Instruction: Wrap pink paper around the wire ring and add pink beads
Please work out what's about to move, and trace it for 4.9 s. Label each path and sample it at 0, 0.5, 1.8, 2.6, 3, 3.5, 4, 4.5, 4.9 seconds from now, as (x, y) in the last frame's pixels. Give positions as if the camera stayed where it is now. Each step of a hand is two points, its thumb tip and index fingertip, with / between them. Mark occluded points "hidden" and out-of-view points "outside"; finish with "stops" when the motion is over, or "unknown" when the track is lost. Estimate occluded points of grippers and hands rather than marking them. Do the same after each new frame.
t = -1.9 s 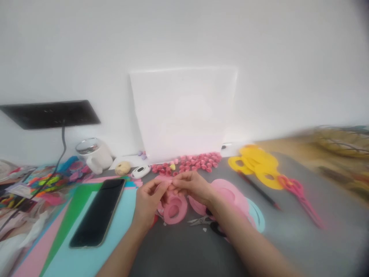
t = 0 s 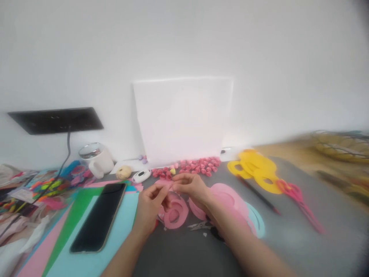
pink paper spiral strip: (172, 206) (174, 206) (176, 211) (173, 206) (174, 207) (173, 202) (171, 201) (166, 195) (164, 195)
left hand: (170, 187)/(171, 191) (174, 189)/(175, 198) (180, 201)/(177, 213) (168, 186)/(169, 195) (170, 187)/(175, 190) (168, 186)/(173, 187) (169, 186)/(170, 184) stops
right hand: (173, 189)/(173, 181) (174, 198)/(176, 185) (173, 224)/(174, 195) (170, 190)/(165, 186) (173, 184)/(168, 182) (176, 179)/(178, 183) (176, 180)/(180, 181) (177, 181)/(177, 178) (179, 178)/(180, 176)

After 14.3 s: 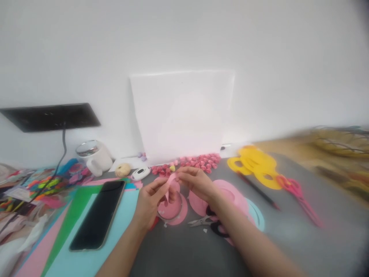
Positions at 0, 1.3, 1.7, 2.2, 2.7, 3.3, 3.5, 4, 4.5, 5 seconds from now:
pink paper spiral strip: (169, 185) (173, 190) (173, 190) (171, 190) (171, 189) (173, 189) (172, 188) (175, 189) stops

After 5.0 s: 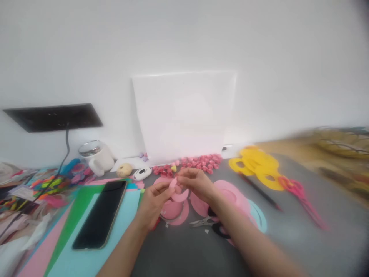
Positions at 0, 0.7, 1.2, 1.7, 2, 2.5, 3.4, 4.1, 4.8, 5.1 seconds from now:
pink paper spiral strip: (177, 189) (175, 189) (174, 189) (172, 187) stops
right hand: (179, 179)/(179, 178) (177, 182)/(179, 181) (177, 181)/(176, 179) (177, 178)/(174, 178) (177, 181)/(177, 181) (178, 179)/(175, 178) (177, 179)/(175, 181) (176, 182)/(172, 185) (176, 186)/(172, 183) (176, 186)/(173, 184)

